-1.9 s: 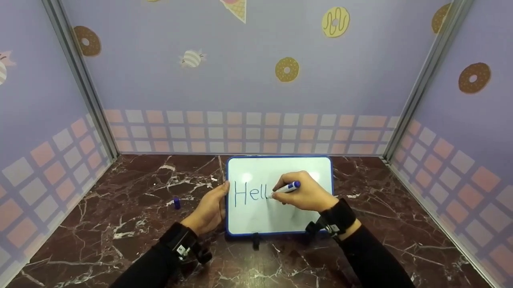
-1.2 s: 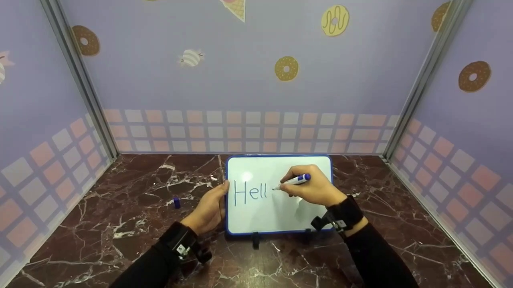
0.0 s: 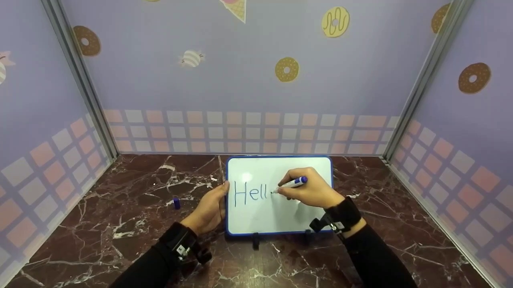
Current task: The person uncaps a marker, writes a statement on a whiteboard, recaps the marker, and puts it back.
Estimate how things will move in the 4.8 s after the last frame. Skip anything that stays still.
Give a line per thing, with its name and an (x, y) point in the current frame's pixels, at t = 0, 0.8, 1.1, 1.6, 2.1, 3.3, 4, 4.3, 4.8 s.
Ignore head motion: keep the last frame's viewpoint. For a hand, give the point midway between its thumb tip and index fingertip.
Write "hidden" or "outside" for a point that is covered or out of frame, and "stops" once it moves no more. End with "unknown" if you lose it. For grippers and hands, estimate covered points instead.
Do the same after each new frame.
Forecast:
white marker with blue end: (292, 184) (290, 184) (290, 183) (293, 181) (294, 181) (290, 184) (295, 181) (298, 181) (304, 182)
right hand: (275, 187) (274, 187) (274, 185) (275, 182) (278, 182) (274, 188) (277, 183) (281, 182) (287, 182)

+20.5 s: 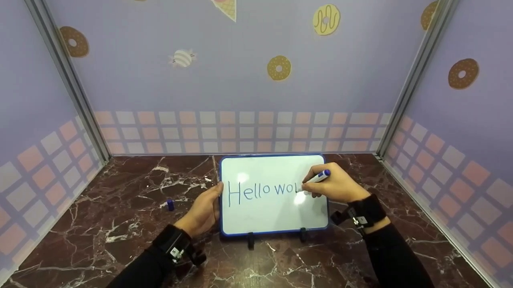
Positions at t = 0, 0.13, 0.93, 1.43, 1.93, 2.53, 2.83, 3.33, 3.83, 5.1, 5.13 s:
right hand: (300, 184) (300, 185) (301, 180) (300, 181) (302, 178) (304, 178) stops

